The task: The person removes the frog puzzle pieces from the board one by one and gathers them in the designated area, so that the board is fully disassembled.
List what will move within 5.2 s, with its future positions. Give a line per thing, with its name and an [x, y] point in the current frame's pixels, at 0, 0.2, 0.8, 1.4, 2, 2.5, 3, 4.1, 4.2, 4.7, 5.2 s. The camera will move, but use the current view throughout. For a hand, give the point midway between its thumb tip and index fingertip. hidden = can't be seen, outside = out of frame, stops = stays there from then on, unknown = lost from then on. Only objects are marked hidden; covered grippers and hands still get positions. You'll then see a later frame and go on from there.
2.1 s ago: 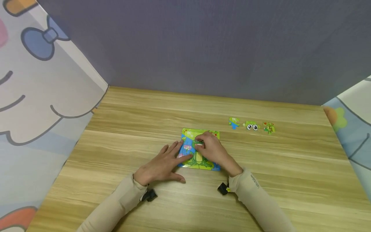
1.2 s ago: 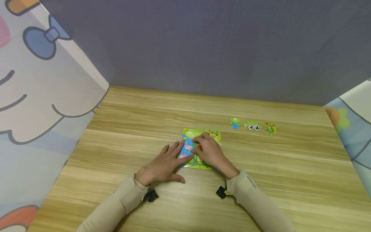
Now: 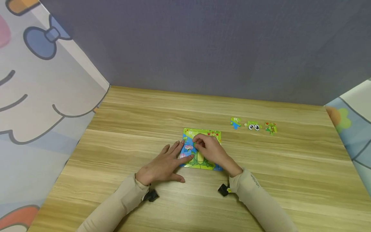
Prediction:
blue puzzle piece with pink lotus: [189, 148] [189, 148] [193, 144] [201, 139] [222, 138] [231, 137] [234, 137] stops
right hand: [193, 146] [192, 146] [197, 142] [206, 138] [228, 136] [239, 135] stops

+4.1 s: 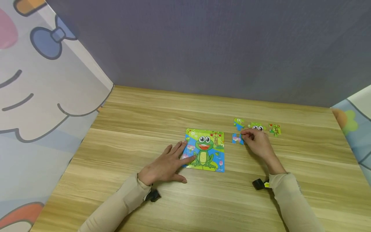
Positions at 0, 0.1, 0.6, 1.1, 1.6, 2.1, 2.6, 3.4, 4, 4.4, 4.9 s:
right hand: [245, 136] [245, 137] [245, 136] [244, 135] [230, 137] [208, 144] [203, 147] [203, 148] [204, 148] [206, 145] [207, 144]

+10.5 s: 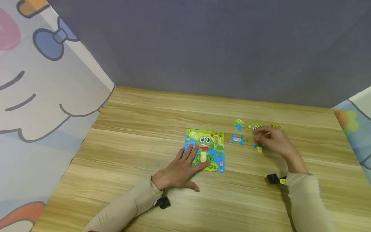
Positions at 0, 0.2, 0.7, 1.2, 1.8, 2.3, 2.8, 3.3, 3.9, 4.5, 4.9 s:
green and blue pond bank puzzle piece: [218, 150] [218, 150] [218, 150] [218, 150] [218, 149] [218, 150] [218, 149] [218, 149] [218, 148] [242, 135] [252, 134]
left hand: [204, 180] [204, 180] [206, 180] [214, 179] [215, 180] unknown
right hand: [257, 136] [247, 138] [228, 143] [219, 146] [215, 151] [214, 151] [214, 152] [217, 149] [220, 145] [248, 131] [259, 130]

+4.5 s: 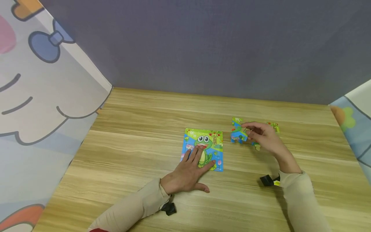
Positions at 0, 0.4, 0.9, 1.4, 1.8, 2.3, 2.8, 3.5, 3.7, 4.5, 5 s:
green and blue pond bank puzzle piece: [239, 133] [249, 132] [260, 136] [276, 138] [280, 140] [278, 144] stops
right hand: [246, 130] [256, 129] [267, 133] [283, 135] [288, 137] [284, 141] [284, 141] [283, 140] [282, 140] [283, 140] [266, 140]

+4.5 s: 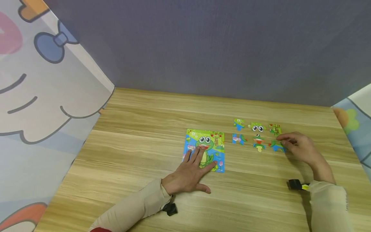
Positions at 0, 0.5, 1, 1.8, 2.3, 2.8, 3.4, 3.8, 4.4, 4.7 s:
puzzle piece with lily pad and lotus bud: hidden hidden hidden [189, 159] [189, 159] [190, 159] [190, 159] [191, 159] [200, 153] [209, 151]
left hand: [215, 180] [215, 172] [202, 170] [192, 181] stops
right hand: [285, 141] [268, 142] [236, 150] [197, 157] [195, 161] [194, 161] [194, 161] [193, 159] [204, 151] [212, 150]

